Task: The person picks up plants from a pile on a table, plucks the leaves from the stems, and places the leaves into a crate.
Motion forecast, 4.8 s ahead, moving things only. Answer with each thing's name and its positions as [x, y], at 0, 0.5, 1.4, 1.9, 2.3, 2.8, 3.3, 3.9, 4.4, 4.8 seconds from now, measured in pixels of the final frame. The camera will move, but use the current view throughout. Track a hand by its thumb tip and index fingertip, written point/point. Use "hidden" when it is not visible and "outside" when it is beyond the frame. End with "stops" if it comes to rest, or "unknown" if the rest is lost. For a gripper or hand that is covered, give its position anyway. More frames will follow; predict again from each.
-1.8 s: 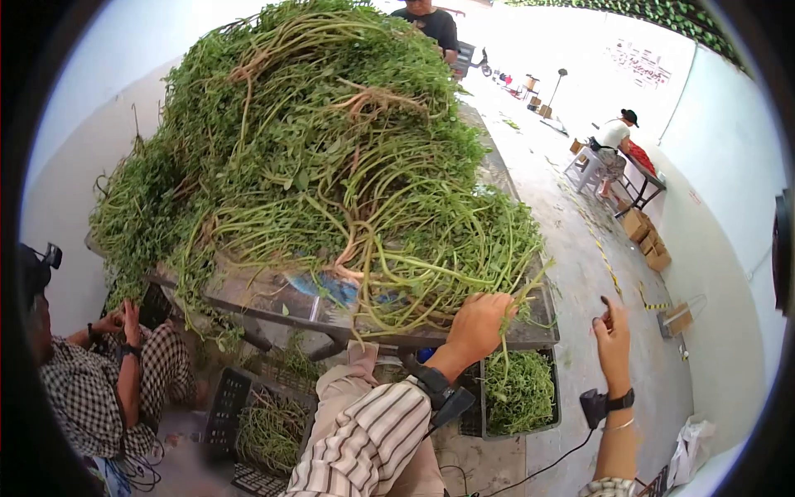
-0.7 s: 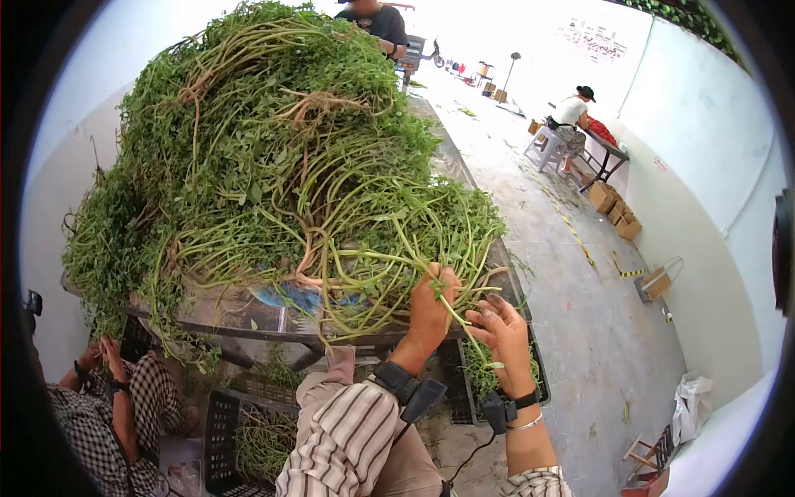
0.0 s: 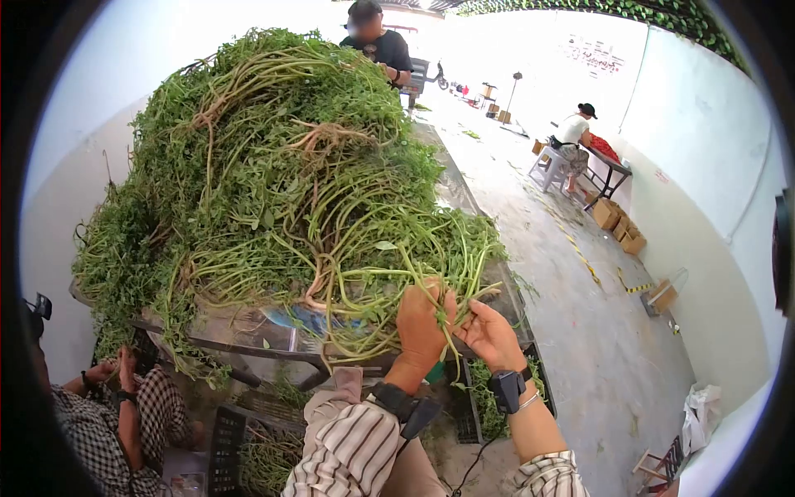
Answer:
bunch of green plant stems: [425, 296] [416, 293] [426, 282] [431, 283] [438, 289] [440, 293] [448, 296] stops
bunch of leafy green tops: [462, 246] [462, 246] [421, 193] [420, 212] [390, 210] [399, 204] [428, 213] [427, 212] [416, 211] [434, 208]
left hand: [448, 293]/[439, 293] [435, 294]/[434, 286] [433, 298]/[423, 285] [458, 304]/[429, 270] [464, 306]/[441, 277] [465, 305]/[452, 288] [468, 309]/[460, 293] stops
right hand: [473, 302]/[463, 298] [470, 290]/[462, 282] [447, 290]/[457, 275] [452, 300]/[460, 283] [453, 304]/[464, 272] [463, 327]/[468, 287] [477, 296]/[473, 294] [505, 314]/[508, 311] [500, 327]/[506, 322] [532, 270]/[517, 276]

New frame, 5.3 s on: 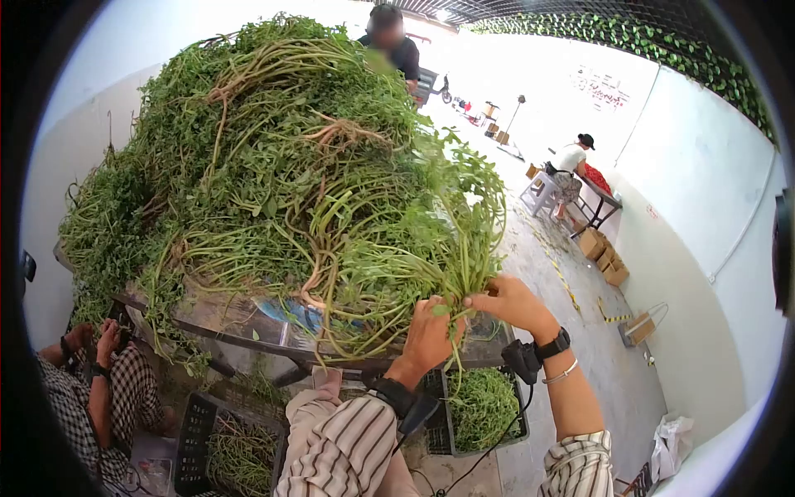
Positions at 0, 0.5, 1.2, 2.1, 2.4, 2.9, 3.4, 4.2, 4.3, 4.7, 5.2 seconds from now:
bunch of green plant stems: [445, 302] [446, 309] [453, 317] [453, 318] [452, 315] [452, 321] [448, 319] [441, 326] stops
bunch of leafy green tops: [441, 217] [428, 226] [478, 241] [461, 239] [470, 237] [480, 248] [486, 229] [415, 267] [406, 266] [434, 257] [517, 233]
left hand: [462, 321]/[459, 302] [462, 324]/[457, 311] [464, 332]/[472, 312] [465, 330]/[470, 309] [465, 330]/[467, 307] [461, 333]/[469, 316] [462, 333]/[468, 309] [449, 340]/[463, 325] [449, 340]/[464, 323] [447, 346]/[463, 327] [454, 342]/[465, 320]
right hand: [466, 303]/[485, 299] [452, 304]/[478, 281] [479, 269]/[480, 274] [468, 267]/[471, 268] [474, 278]/[477, 273] [484, 275]/[483, 290] [481, 259]/[481, 273] [445, 301]/[456, 298] [442, 303]/[453, 298] [473, 276]/[479, 270] [525, 274]/[529, 284]

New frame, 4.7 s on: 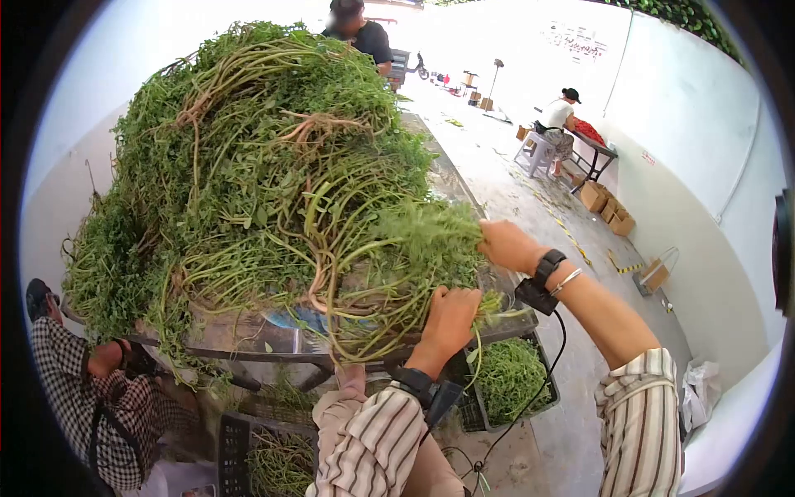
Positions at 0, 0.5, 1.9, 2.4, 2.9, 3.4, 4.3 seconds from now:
bunch of green plant stems: [450, 308] [450, 305] [439, 260] [434, 236] [376, 266] [342, 270] [317, 250]
bunch of leafy green tops: [435, 236] [516, 198] hidden hidden hidden hidden hidden
left hand: [463, 324]/[476, 302] [469, 319]/[476, 296] [458, 252]/[457, 240] [460, 219]/[457, 229] [400, 223]/[405, 257] [352, 287]/[341, 222] [262, 306]/[260, 284]
right hand: [477, 249]/[483, 242] [530, 238]/[537, 248] [491, 372]/[491, 325] [444, 344]/[433, 331] [390, 356]/[377, 298] [344, 319]/[342, 325] [295, 261]/[306, 276]

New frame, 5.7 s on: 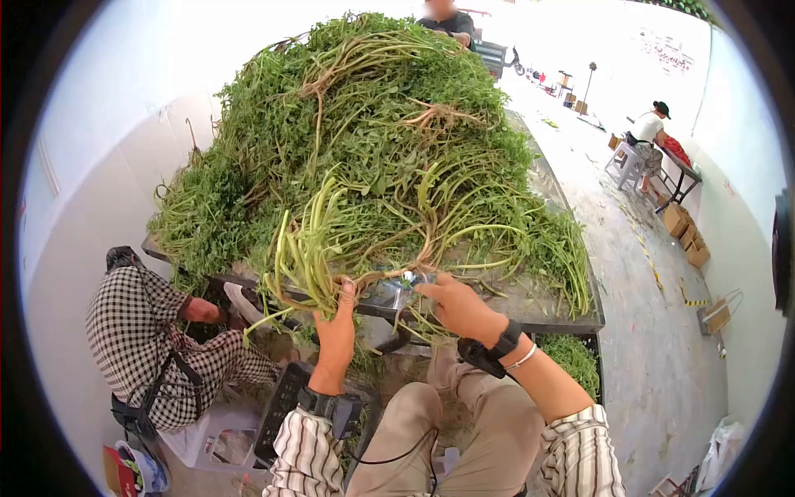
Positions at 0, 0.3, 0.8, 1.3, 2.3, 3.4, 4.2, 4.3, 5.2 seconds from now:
bunch of green plant stems: [311, 261] [303, 269] [303, 257] [326, 250] [321, 265] [302, 261] [318, 250] [311, 257] [337, 253]
left hand: [350, 282]/[343, 274] [348, 291]/[343, 286] [368, 280]/[347, 268] [381, 274]/[368, 269] [356, 293]/[352, 290] [337, 285]/[332, 281] [356, 278]/[346, 267] [352, 279]/[343, 271] [375, 285]/[362, 270]
right hand: [435, 305]/[415, 288] [417, 281]/[412, 273] [389, 281]/[387, 273] [395, 280]/[397, 277] [433, 257]/[424, 244] [492, 225]/[477, 229] [385, 291]/[385, 281] [417, 283]/[418, 270] [378, 292]/[381, 288]

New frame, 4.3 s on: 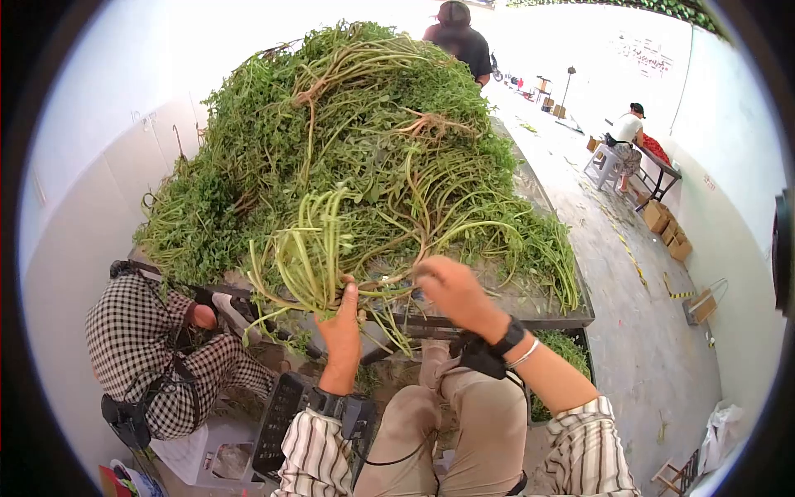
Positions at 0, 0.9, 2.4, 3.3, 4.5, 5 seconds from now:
bunch of green plant stems: [311, 263] [337, 259] [281, 297] [305, 303] [304, 295] [304, 283]
branching plant with pinkish-brown root: [422, 248] [422, 248] [408, 258] [412, 253] [407, 261] [412, 255]
left hand: [353, 285]/[343, 277] [377, 289]/[362, 275] [327, 316]/[315, 311] [335, 333]/[330, 328] [331, 318]/[320, 308] [339, 303]/[332, 299]
right hand: [418, 285]/[418, 273] [380, 296]/[382, 292] [428, 257]/[429, 268] [399, 249]/[415, 267] [408, 270]/[414, 281] [391, 242]/[388, 253]

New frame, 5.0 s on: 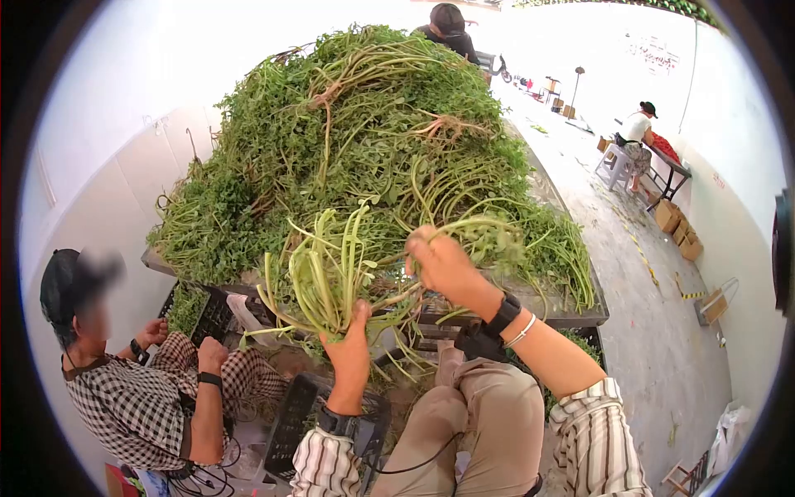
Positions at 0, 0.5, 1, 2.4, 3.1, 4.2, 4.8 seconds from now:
bunch of green plant stems: [325, 283] [349, 267] [354, 263] [352, 289] [354, 298] [337, 301] [350, 328]
small leafy sprig: [497, 236] [405, 215] [409, 215] [422, 215] [425, 220] [626, 334] hidden
left hand: [361, 302]/[353, 298] [379, 291]/[372, 284] [384, 296]/[375, 287] [378, 316]/[377, 307] [381, 335]/[373, 314] [362, 338]/[357, 325] [386, 354]/[377, 344]
right hand: [413, 242]/[409, 253] [390, 299]/[409, 320] [403, 319]/[408, 317] [442, 245]/[440, 242] [453, 254]/[433, 237] [652, 319]/[647, 319] [528, 317]/[534, 314]

